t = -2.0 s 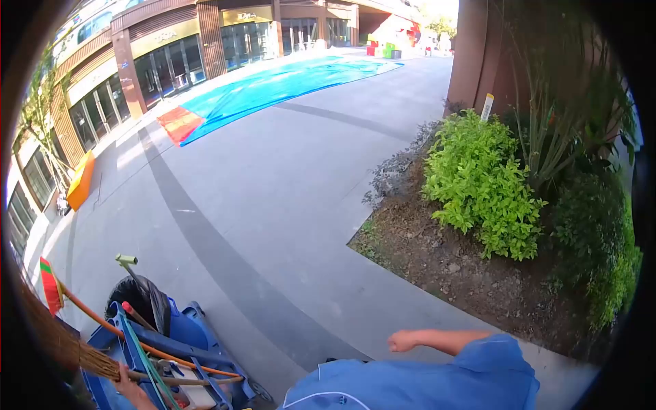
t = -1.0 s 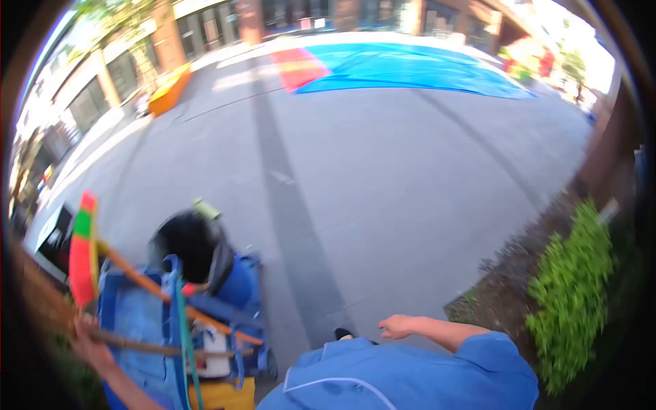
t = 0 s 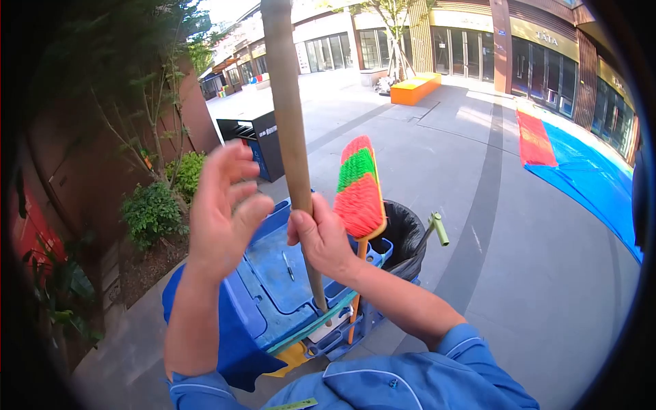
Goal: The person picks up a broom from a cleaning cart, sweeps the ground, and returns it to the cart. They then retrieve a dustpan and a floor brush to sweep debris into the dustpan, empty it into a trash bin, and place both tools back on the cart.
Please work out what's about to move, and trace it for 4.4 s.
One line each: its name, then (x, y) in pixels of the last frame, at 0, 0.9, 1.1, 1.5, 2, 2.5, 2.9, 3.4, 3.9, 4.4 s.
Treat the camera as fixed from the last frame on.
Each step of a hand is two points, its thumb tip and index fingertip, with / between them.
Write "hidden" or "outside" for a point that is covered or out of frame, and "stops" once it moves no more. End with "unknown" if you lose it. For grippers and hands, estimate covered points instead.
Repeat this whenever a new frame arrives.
straw broom with bamboo handle: (285, 92) (610, 164) (626, 151) (596, 201) (543, 251) (521, 200) (518, 182) (537, 177) (577, 199) (572, 178)
left hand: (270, 201)/(240, 144) (492, 315)/(485, 304) (543, 314)/(536, 313) (532, 294)/(528, 285) (525, 246)/(522, 244) (536, 208)/(540, 201) (522, 204)/(523, 206) (534, 201)/(534, 202) (569, 217)/(569, 219) (572, 190)/(573, 191)

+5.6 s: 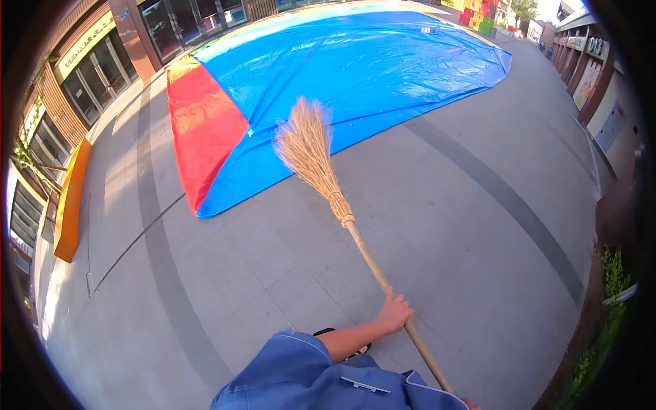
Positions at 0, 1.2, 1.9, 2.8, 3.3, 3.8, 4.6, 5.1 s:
straw broom with bamboo handle: hidden (417, 206) (486, 296) (427, 119) (485, 141) (482, 116) (477, 87) (482, 71)

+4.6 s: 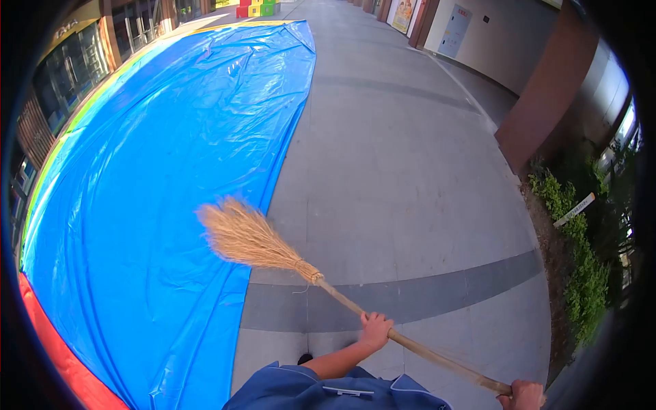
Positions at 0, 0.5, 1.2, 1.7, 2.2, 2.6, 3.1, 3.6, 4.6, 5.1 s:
straw broom with bamboo handle: (345, 300) (324, 201) (198, 156) (316, 145) (311, 120) (265, 89) (329, 95) (329, 78) (330, 52) hidden
left hand: (389, 330)/(388, 328) (376, 240)/(378, 239) (228, 174)/(224, 174) (330, 181)/(331, 183) (330, 158)/(330, 157) (286, 111)/(284, 108) (335, 119)/(337, 117) unknown
right hand: (503, 395)/(514, 388) (499, 316)/(507, 311) (295, 137)/(299, 128) (332, 220)/(343, 223) (381, 215)/(389, 220) (334, 79)/(343, 77) (343, 109)/(350, 110) unknown

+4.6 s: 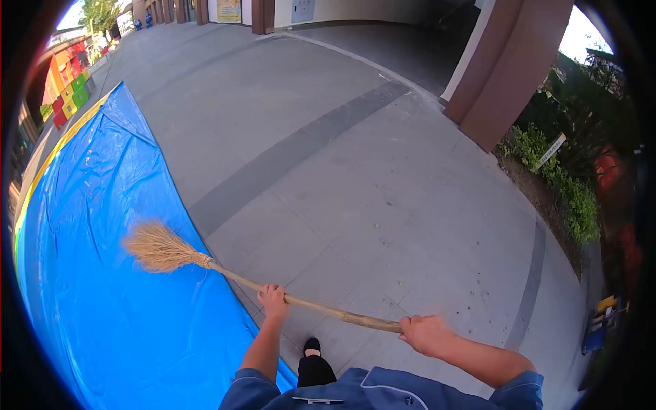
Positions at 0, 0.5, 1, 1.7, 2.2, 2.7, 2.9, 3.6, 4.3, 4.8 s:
straw broom with bamboo handle: (248, 283) hidden hidden (280, 123) (388, 163) (414, 184) (387, 178) (450, 179) (419, 93) (446, 118)

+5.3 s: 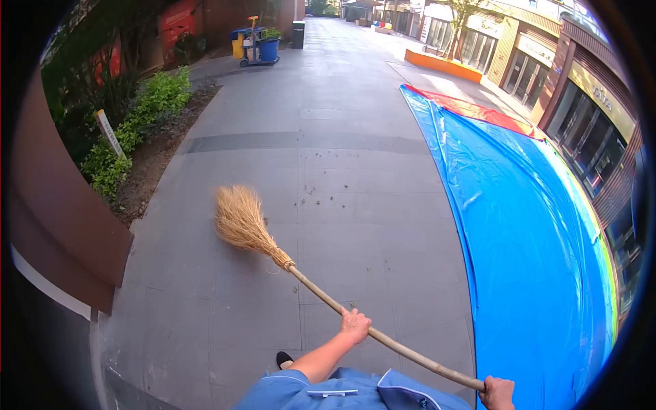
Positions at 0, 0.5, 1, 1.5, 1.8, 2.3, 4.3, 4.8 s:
straw broom with bamboo handle: (320, 293) (417, 327) (445, 246) (478, 232) (485, 213) (449, 170) hidden (443, 143)
left hand: (363, 328)/(365, 327) (442, 334)/(440, 332) (453, 263)/(452, 264) (502, 215)/(501, 215) (489, 201)/(488, 199) (468, 166)/(467, 167) unknown
right hand: (481, 390)/(485, 385) (564, 300)/(564, 298) (557, 256)/(557, 254) (552, 171)/(552, 171) (514, 119)/(515, 118) (526, 127)/(528, 127) unknown

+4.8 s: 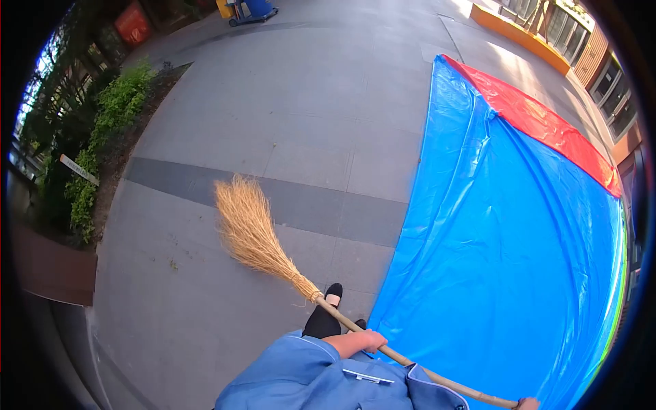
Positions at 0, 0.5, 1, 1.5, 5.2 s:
straw broom with bamboo handle: (340, 317) (365, 260) (439, 276) (371, 223) (256, 52)
left hand: (375, 355)/(381, 349) (405, 318)/(410, 313) (434, 342)/(442, 338) (399, 266)/(401, 259) (279, 44)/(281, 46)
right hand: (515, 409)/(518, 405) (520, 394)/(524, 388) (506, 409)/(509, 406) (543, 342)/(544, 341) (351, 8)/(351, 8)

